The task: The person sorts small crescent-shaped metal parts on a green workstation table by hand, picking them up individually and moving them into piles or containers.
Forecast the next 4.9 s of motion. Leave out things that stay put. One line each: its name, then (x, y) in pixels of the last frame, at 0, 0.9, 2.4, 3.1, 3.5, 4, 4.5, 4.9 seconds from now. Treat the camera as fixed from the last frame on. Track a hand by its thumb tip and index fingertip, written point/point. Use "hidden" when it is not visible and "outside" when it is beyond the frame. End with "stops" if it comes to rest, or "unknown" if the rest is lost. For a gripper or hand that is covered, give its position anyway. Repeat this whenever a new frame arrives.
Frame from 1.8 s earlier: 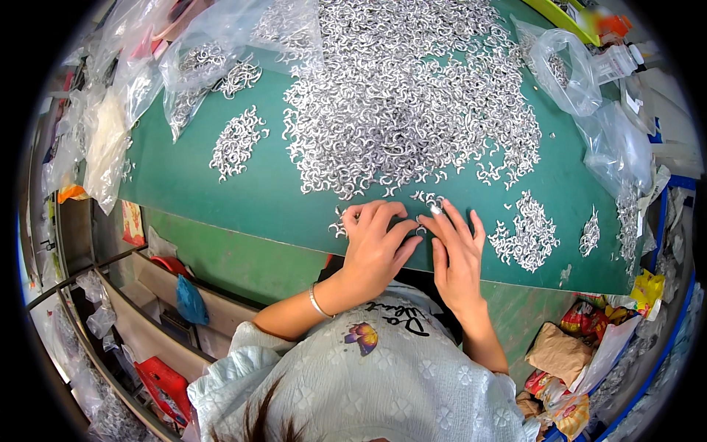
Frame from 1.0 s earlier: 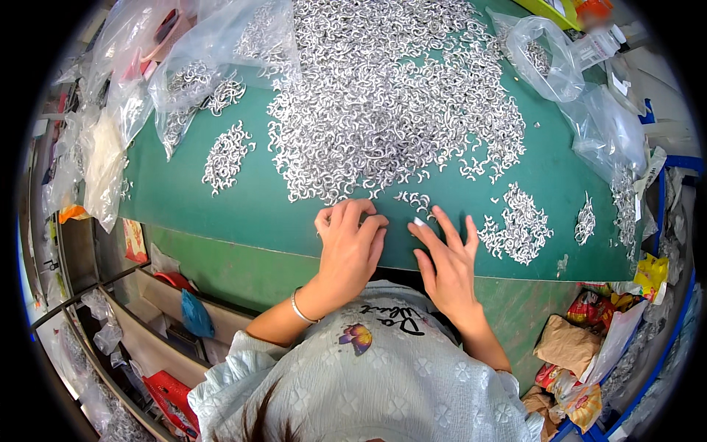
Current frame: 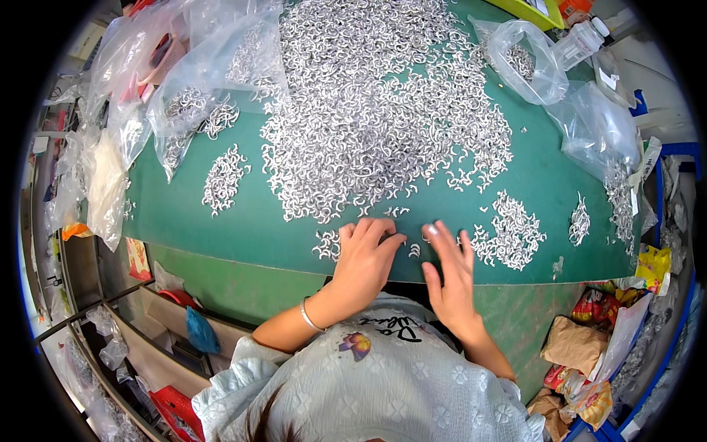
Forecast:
left hand: (392, 246)/(402, 232) (372, 260)/(379, 249) (319, 248)/(296, 234) (291, 248)/(269, 236) (288, 253)/(264, 243) (286, 260)/(259, 250) (288, 257)/(264, 252) (292, 251)/(278, 240)
right hand: (424, 262)/(433, 230) (415, 248)/(416, 217) (507, 179)/(507, 166) (504, 176)/(504, 158) (504, 179)/(502, 164) stops

